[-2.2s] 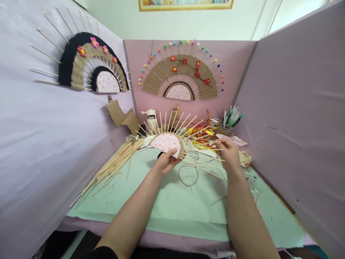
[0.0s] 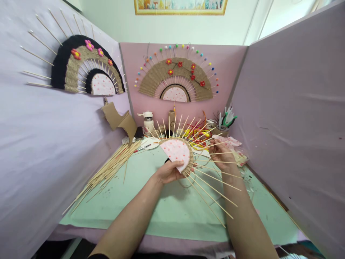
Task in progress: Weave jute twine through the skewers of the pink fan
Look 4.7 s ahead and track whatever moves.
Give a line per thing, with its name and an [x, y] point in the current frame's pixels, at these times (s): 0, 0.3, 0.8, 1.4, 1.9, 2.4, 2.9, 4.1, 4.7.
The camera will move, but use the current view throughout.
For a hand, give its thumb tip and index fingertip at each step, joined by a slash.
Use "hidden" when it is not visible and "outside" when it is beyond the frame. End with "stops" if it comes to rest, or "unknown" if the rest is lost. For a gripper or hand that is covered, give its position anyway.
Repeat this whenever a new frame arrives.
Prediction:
pink dotted fan with skewers: [180, 153] [171, 147] [171, 147] [189, 161] [189, 160] [179, 151] [169, 147] [187, 161] [186, 159]
jute twine strand: [198, 165] [193, 169] [194, 169] [208, 163] [208, 162] [199, 168] [196, 168] [208, 163] [207, 162]
left hand: [184, 164]/[191, 160] [177, 156]/[182, 152] [175, 154]/[180, 151] [187, 176]/[198, 172] [187, 175]/[198, 166] [179, 163]/[188, 155] [171, 155]/[177, 147] [182, 176]/[196, 167] [180, 174]/[194, 161]
right hand: [214, 141]/[216, 140] [218, 140]/[222, 142] [221, 140]/[225, 140] [211, 141]/[216, 142] [213, 142]/[218, 142] [214, 140]/[219, 143] [221, 139]/[224, 138] [210, 140]/[214, 142] [212, 141]/[216, 141]

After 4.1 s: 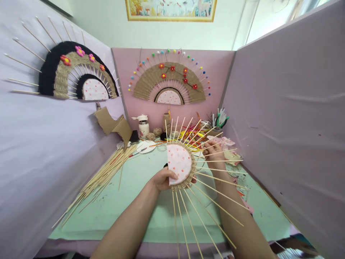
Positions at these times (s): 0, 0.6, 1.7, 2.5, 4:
pink dotted fan with skewers: [182, 163] [181, 162] [175, 156] [188, 169] [179, 162]
jute twine strand: [203, 164] [202, 163] [207, 165] [204, 155] [198, 168]
left hand: [177, 179]/[191, 169] [175, 177]/[188, 163] [172, 168]/[182, 153] [180, 185]/[196, 169] [172, 173]/[188, 158]
right hand: [204, 142]/[208, 143] [206, 142]/[209, 143] [226, 139]/[228, 139] [201, 143]/[202, 144] [215, 139]/[217, 141]

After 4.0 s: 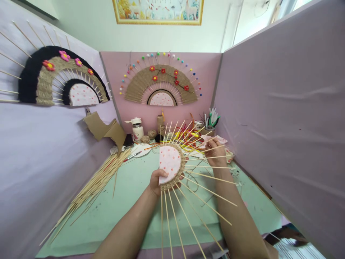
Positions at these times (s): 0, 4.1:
left hand: [166, 176]/[182, 159] [168, 152]/[176, 153]

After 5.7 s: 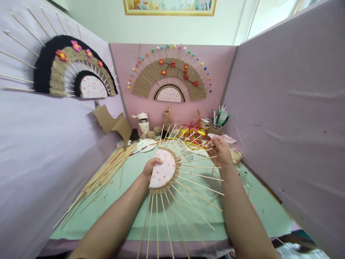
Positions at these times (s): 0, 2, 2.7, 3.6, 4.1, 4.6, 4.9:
pink dotted fan with skewers: [166, 169] [170, 178] [171, 178] [172, 179] stops
jute twine strand: [195, 150] [185, 153] [197, 152] [183, 154] [181, 152] stops
left hand: [162, 163]/[174, 159] [164, 169]/[180, 161] [167, 169]/[183, 162] [167, 171]/[182, 165] [168, 162]/[181, 161] [169, 166]/[181, 166] [169, 166]/[181, 166]
right hand: [213, 139]/[214, 142] [187, 149]/[188, 152] [216, 139]/[216, 142] [178, 154]/[179, 155] [183, 149]/[183, 151] [185, 148]/[184, 149] [187, 147]/[187, 147]

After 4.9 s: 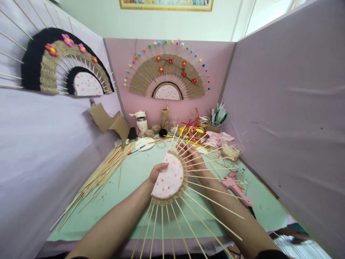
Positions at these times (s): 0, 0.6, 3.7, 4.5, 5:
jute twine strand: [180, 150] [180, 147] [179, 137] [171, 143] [173, 143]
left hand: [168, 165]/[181, 164] [168, 167]/[182, 166] [169, 165]/[175, 151] [172, 166]/[177, 154] [171, 164]/[173, 149]
right hand: [186, 146]/[186, 145] [189, 145]/[189, 144] [188, 120]/[190, 122] [167, 133]/[163, 133] unknown

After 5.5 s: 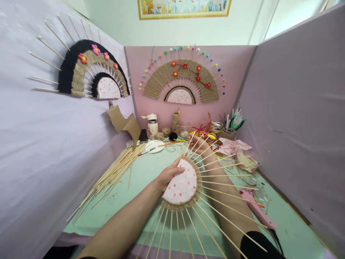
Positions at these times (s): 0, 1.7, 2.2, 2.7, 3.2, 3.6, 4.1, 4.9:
pink dotted fan with skewers: [185, 183] [171, 164] [174, 169] [173, 168] [169, 157] [175, 155] [178, 160] [169, 165]
jute twine strand: [187, 147] hidden hidden [200, 137] [194, 132] [187, 130] [190, 138] [182, 142]
left hand: [185, 170]/[186, 154] [168, 152]/[161, 139] [173, 154]/[169, 147] [170, 154]/[161, 144] [165, 142]/[160, 129] [176, 140]/[176, 128] [179, 146]/[180, 133] [175, 149]/[178, 141]

